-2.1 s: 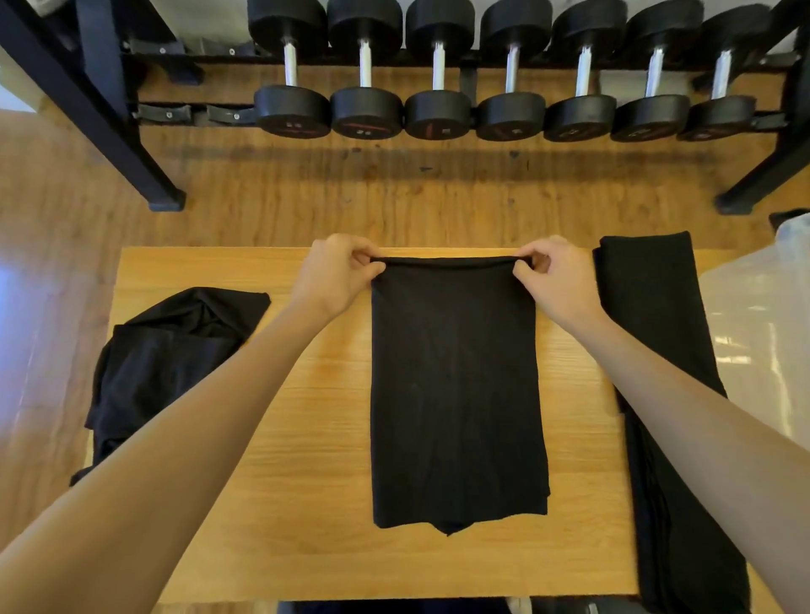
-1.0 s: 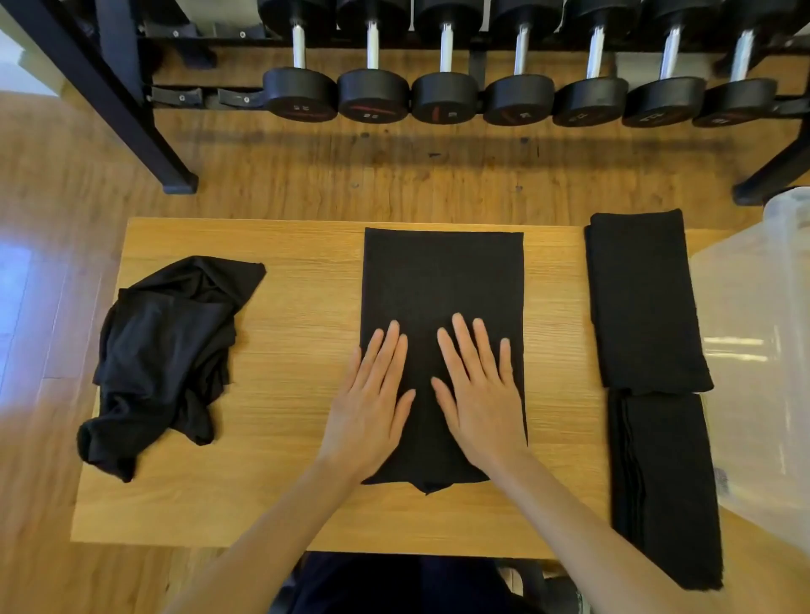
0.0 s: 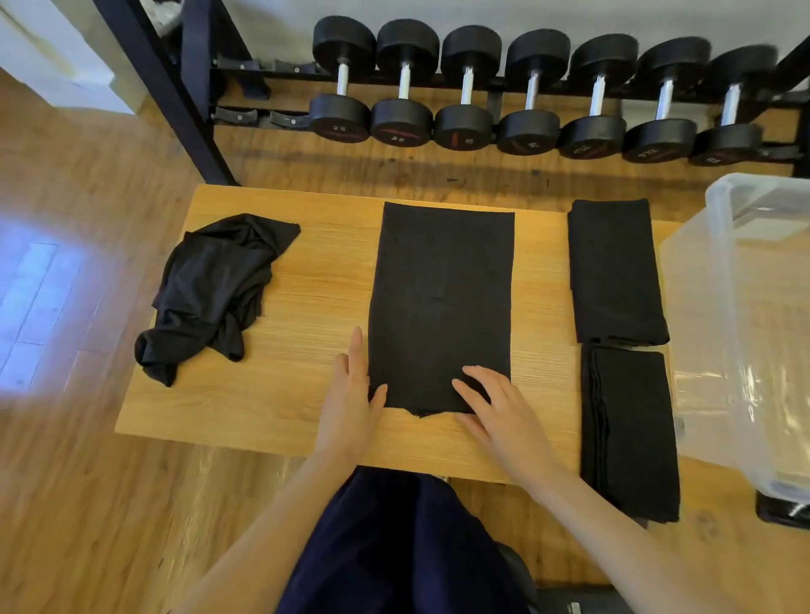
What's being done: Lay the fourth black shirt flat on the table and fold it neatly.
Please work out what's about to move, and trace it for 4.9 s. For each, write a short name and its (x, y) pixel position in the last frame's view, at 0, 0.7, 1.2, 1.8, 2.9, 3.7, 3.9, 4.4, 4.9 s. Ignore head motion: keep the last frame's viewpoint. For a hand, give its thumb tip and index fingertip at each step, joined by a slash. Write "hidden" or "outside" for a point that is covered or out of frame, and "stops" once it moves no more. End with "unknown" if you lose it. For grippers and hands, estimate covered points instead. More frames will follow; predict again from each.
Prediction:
black folded shirt: (443, 308) (442, 307) (440, 285) (445, 280) (445, 286) (445, 286) (444, 286) (444, 276) (439, 306)
left hand: (385, 382)/(352, 325) (391, 364)/(402, 346) (369, 350)/(387, 339) (377, 285)/(379, 308) (414, 327)/(416, 290) (399, 226)/(389, 189) (400, 227)/(388, 195) (393, 218)/(393, 212) (376, 292)/(383, 284)
right hand: (461, 419)/(460, 383) (441, 409)/(433, 365) (485, 352)/(476, 352) (485, 298)/(503, 328) (442, 337)/(445, 302) (498, 231)/(510, 213) (497, 234)/(507, 226) (498, 236)/(498, 229) (501, 307)/(496, 298)

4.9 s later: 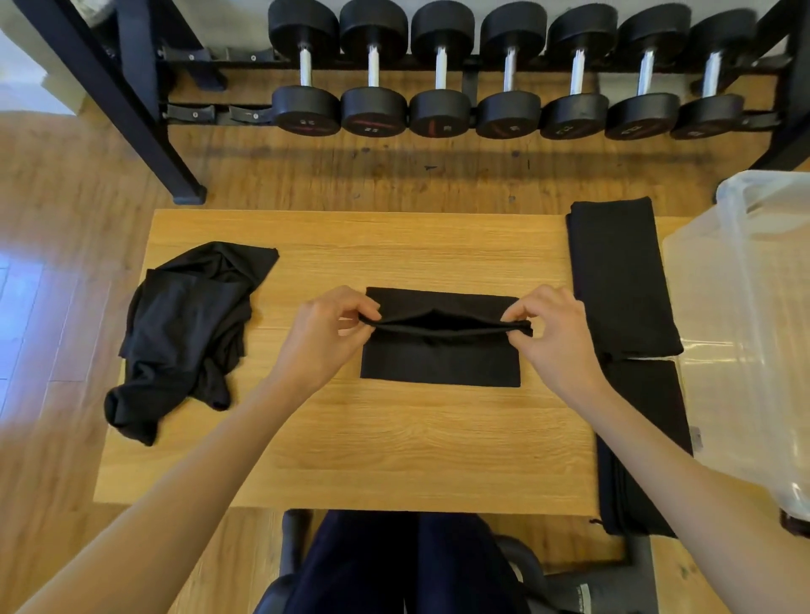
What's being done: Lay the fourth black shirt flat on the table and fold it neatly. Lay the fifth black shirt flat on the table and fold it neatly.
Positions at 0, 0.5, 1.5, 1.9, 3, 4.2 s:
black folded shirt: (442, 337) (442, 344) (440, 346) (441, 346) (556, 290) (623, 283)
left hand: (371, 327)/(378, 319) (371, 375)/(379, 371) (408, 361)/(391, 314) (385, 335)/(376, 274) (529, 214)/(535, 214) (626, 229)/(648, 209)
right hand: (507, 330)/(502, 323) (514, 376)/(501, 368) (455, 374)/(467, 330) (485, 340)/(493, 291) (616, 320)/(631, 317) (620, 305)/(646, 268)

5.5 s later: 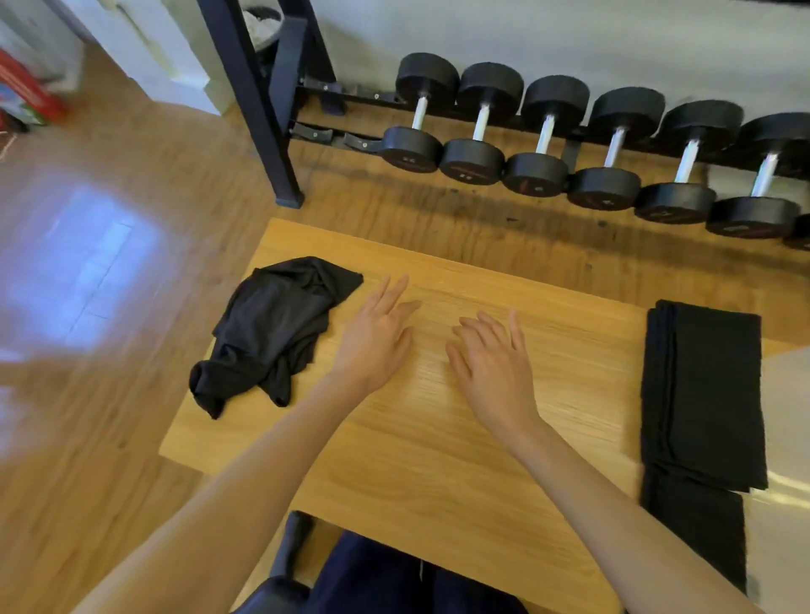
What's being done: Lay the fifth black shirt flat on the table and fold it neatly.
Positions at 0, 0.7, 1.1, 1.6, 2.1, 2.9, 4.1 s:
black sleeveless shirt: (270, 329) (286, 324) (294, 336) (386, 336) (417, 338) (397, 349) (443, 348)
left hand: (409, 324)/(418, 298) (256, 333)/(220, 295) (263, 336)/(232, 293) (318, 325)/(327, 297) (376, 333)/(386, 311) (414, 454)/(436, 431) (341, 306)/(359, 326)
right hand: (451, 343)/(457, 335) (291, 307)/(297, 278) (300, 318)/(304, 308) (411, 319)/(413, 312) (471, 352)/(463, 348) (443, 434)/(414, 404) (568, 314)/(558, 329)

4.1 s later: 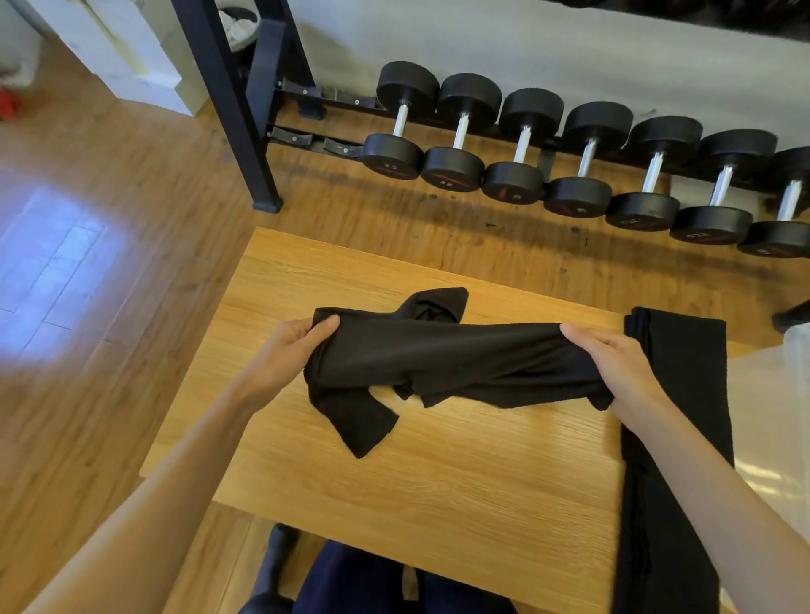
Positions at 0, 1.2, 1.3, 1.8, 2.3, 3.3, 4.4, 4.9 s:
black sleeveless shirt: (437, 358) (389, 372) (391, 380) (394, 383) (357, 357) (389, 360) (367, 355) (370, 347)
left hand: (338, 319)/(355, 338) (397, 321)/(410, 289) (442, 327)/(457, 288) (439, 323)/(441, 318) (308, 264)/(311, 274) (291, 264)/(298, 272) (258, 280)/(266, 289) (267, 264)/(273, 263)
right hand: (558, 325)/(550, 340) (449, 334)/(444, 301) (443, 336)/(448, 298) (447, 337)/(455, 310) (437, 336)/(427, 341) (517, 348)/(515, 349) (517, 335)/(511, 327) (519, 324)/(522, 314)

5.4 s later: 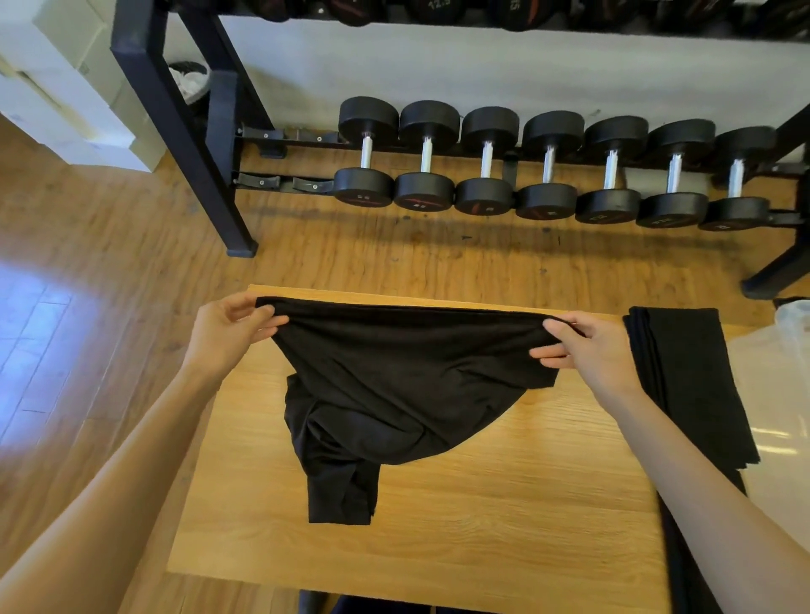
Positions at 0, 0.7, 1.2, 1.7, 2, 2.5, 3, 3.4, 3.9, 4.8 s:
black sleeveless shirt: (392, 382) (415, 324) (450, 229) (497, 141) (497, 159) (465, 268) (459, 340) (454, 359) (458, 411) (459, 477)
left hand: (271, 309)/(277, 299) (330, 194)/(330, 203) (355, 75)/(355, 82) outside/(363, 1) (350, 76)/(352, 80) (313, 223)/(322, 213) (292, 353)/(306, 340) (281, 410)/(299, 392) (254, 470)/(273, 475) (270, 496)/(272, 499)
right hand: (550, 321)/(544, 320) (600, 234)/(590, 237) (653, 129)/(650, 115) (701, 71)/(695, 58) (688, 127)/(675, 120) (651, 263)/(639, 245) (622, 386)/(611, 364) (623, 423)/(607, 405) (652, 492)/(641, 477) (652, 496)/(638, 480)

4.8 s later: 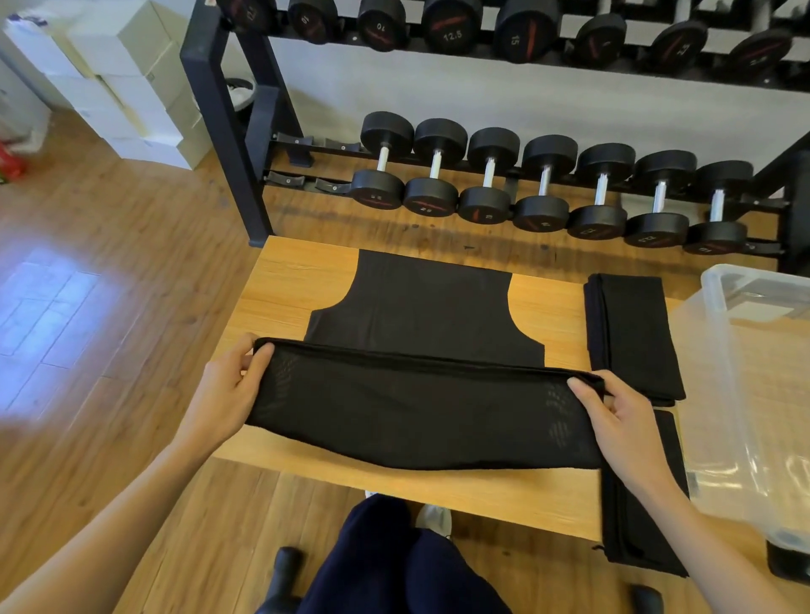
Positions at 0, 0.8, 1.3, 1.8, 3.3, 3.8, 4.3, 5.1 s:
black sleeveless shirt: (424, 373) (430, 334) (429, 341) (430, 339) (432, 399) (432, 389) stops
left hand: (272, 345)/(272, 361) (322, 238)/(317, 258) (334, 248)/(334, 252) (326, 297)/(314, 278) (299, 456)/(278, 442) (374, 325)/(381, 305) (400, 314)/(394, 282) (357, 310)/(346, 293)
right hand: (573, 383)/(566, 376) (549, 275)/(548, 287) (535, 280)/(540, 294) (537, 326)/(555, 324) (542, 490)/(562, 484) (512, 343)/(509, 326) (520, 306)/(520, 296) (526, 336)/(535, 329)

